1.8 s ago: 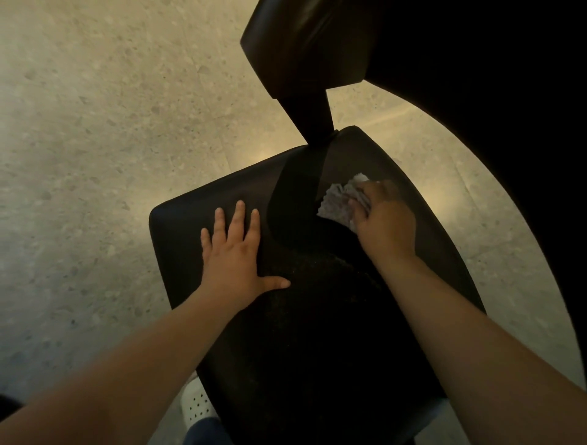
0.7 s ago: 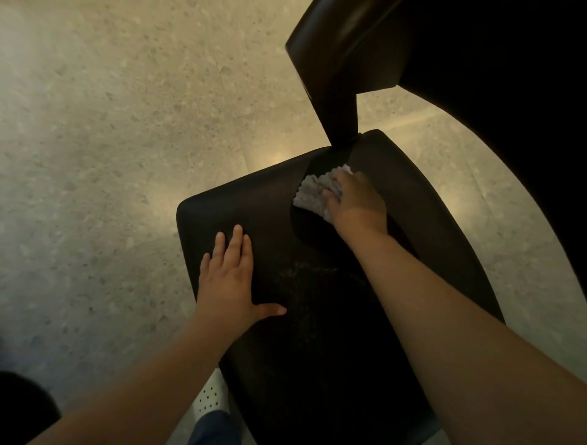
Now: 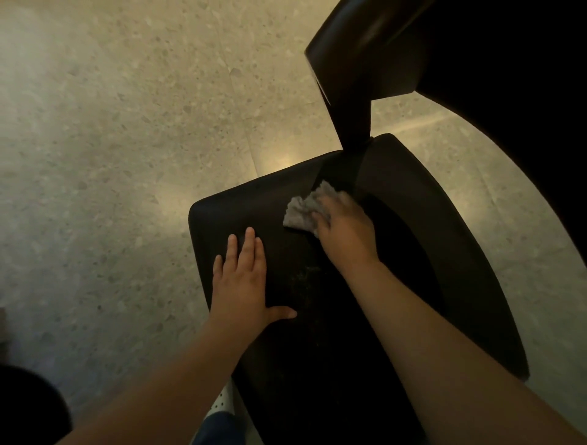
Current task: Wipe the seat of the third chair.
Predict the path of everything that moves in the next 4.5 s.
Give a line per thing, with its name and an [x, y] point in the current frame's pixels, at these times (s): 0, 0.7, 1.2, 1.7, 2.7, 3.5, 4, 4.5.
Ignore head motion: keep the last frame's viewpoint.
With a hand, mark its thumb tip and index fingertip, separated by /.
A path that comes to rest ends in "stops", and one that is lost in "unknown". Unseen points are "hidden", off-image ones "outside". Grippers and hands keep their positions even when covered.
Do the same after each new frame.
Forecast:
gray cleaning cloth: [311, 208] [312, 252] [290, 225] [278, 212] [256, 250] [222, 285] [223, 319] [243, 377]
left hand: [297, 306]/[257, 232] [293, 307]/[246, 231] [265, 318]/[214, 245] [265, 317]/[214, 245] [238, 348]/[209, 278] [192, 362]/[170, 312] [175, 382]/[156, 333] [163, 413]/[159, 346]
right hand: [315, 210]/[314, 193] [317, 256]/[307, 235] [295, 230]/[289, 217] [280, 210]/[276, 198] [262, 251]/[260, 236] [216, 297]/[214, 282] [216, 334]/[214, 318] [239, 376]/[244, 354]

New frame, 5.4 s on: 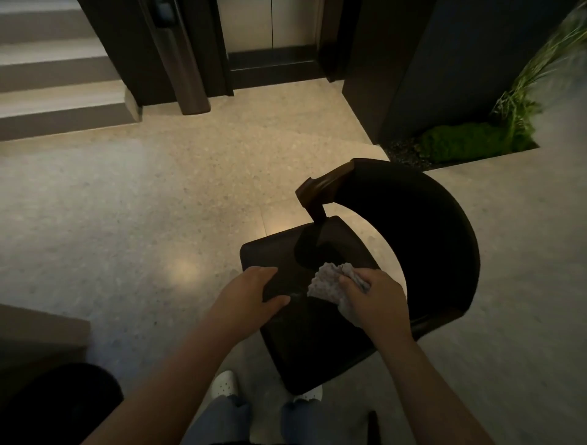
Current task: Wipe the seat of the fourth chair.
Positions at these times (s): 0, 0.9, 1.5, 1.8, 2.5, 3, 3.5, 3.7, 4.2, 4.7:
gray cleaning cloth: [337, 288] [254, 290] [278, 260] [296, 243] [259, 213] [265, 234] [283, 271] [295, 275] [317, 287] [351, 296]
left hand: [289, 293]/[279, 260] [186, 261]/[193, 233] [216, 217]/[224, 198] [241, 197]/[248, 181] [231, 160]/[249, 155] [256, 185]/[278, 183] [289, 229]/[312, 230] [306, 244]/[328, 244] [325, 260]/[346, 257] [329, 272]/[361, 267]
right hand: [341, 274]/[344, 275] [260, 278]/[265, 285] [285, 250]/[286, 263] [302, 235]/[303, 247] [270, 214]/[260, 215] [274, 234]/[272, 239] [290, 277]/[284, 277] [301, 281]/[294, 279] [321, 290]/[325, 297] [349, 297]/[362, 309]

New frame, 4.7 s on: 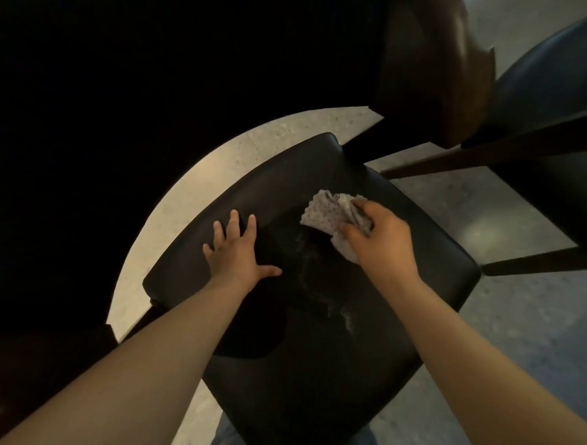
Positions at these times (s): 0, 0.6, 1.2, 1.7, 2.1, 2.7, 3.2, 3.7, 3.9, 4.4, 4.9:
gray cleaning cloth: [336, 218] [320, 147] [315, 181] [301, 159] [288, 149] [311, 148] [328, 155] [343, 164] [342, 179] [354, 178] [376, 181]
right hand: [342, 221]/[353, 193] [328, 147]/[333, 121] [318, 184]/[318, 169] [293, 165]/[295, 156] [284, 152]/[283, 141] [310, 150]/[310, 140] [327, 155]/[327, 145] [341, 172]/[339, 159] [338, 188]/[334, 178] [351, 184]/[350, 173] [375, 184]/[374, 175]

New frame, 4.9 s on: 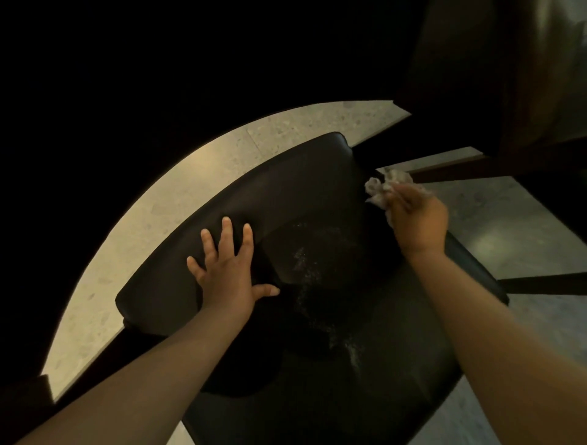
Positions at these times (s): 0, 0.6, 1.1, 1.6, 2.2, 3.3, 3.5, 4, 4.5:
gray cleaning cloth: [392, 190] [400, 202] [413, 205] [428, 223] [447, 242] [456, 259] [439, 290] [472, 302] [476, 306]
left hand: [275, 287]/[247, 222] [290, 319]/[252, 230] [292, 320]/[253, 231] [291, 319]/[254, 231] [296, 341]/[254, 254] [295, 347]/[257, 258] [295, 349]/[257, 259] [315, 389]/[278, 291] [315, 390]/[278, 292]
right hand: [391, 193]/[388, 183] [401, 200]/[399, 189] [411, 213]/[408, 199] [430, 233]/[426, 215] [450, 246]/[446, 228] [460, 264]/[456, 246] [437, 298]/[433, 278] [469, 313]/[468, 292] [473, 317]/[473, 297]

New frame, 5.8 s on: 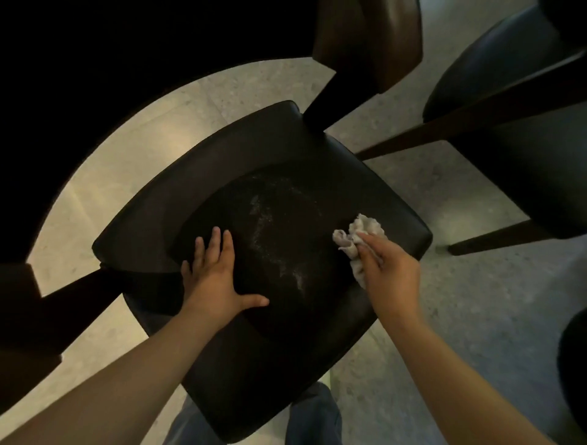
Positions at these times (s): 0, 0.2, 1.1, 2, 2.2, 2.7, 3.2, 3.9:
gray cleaning cloth: [361, 242] [334, 212] [259, 159] [249, 149] [248, 151] [232, 173] [211, 166] [219, 181]
left hand: [266, 300]/[227, 228] [254, 270]/[207, 210] [252, 263]/[201, 204] [252, 262]/[200, 205] [252, 262]/[199, 204] [251, 261]/[198, 204] [215, 251]/[166, 221] [216, 251]/[168, 222]
right hand: [361, 248]/[356, 230] [335, 211]/[329, 195] [259, 173]/[251, 163] [252, 155]/[239, 147] [250, 156]/[240, 150] [232, 172]/[221, 171] [215, 175]/[200, 164] [222, 181]/[208, 174]

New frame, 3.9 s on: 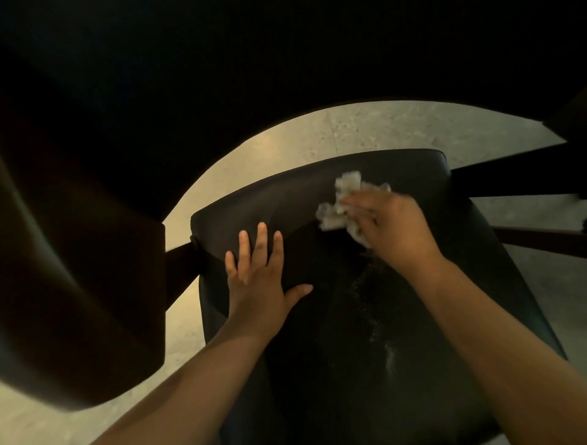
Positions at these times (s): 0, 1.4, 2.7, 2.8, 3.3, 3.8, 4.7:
gray cleaning cloth: [349, 207] [389, 249] [429, 278] [430, 264] [346, 259] [355, 269] [356, 323]
left hand: [309, 277]/[276, 225] [308, 279]/[276, 226] [318, 289]/[306, 242] [315, 292]/[300, 245] [285, 316]/[266, 265] [269, 334]/[256, 283] [272, 338]/[270, 289]
right hand: [352, 210]/[339, 196] [387, 263]/[382, 239] [424, 288]/[424, 265] [428, 277]/[432, 250] [348, 269]/[349, 239] [352, 284]/[362, 253] [349, 344]/[360, 311]

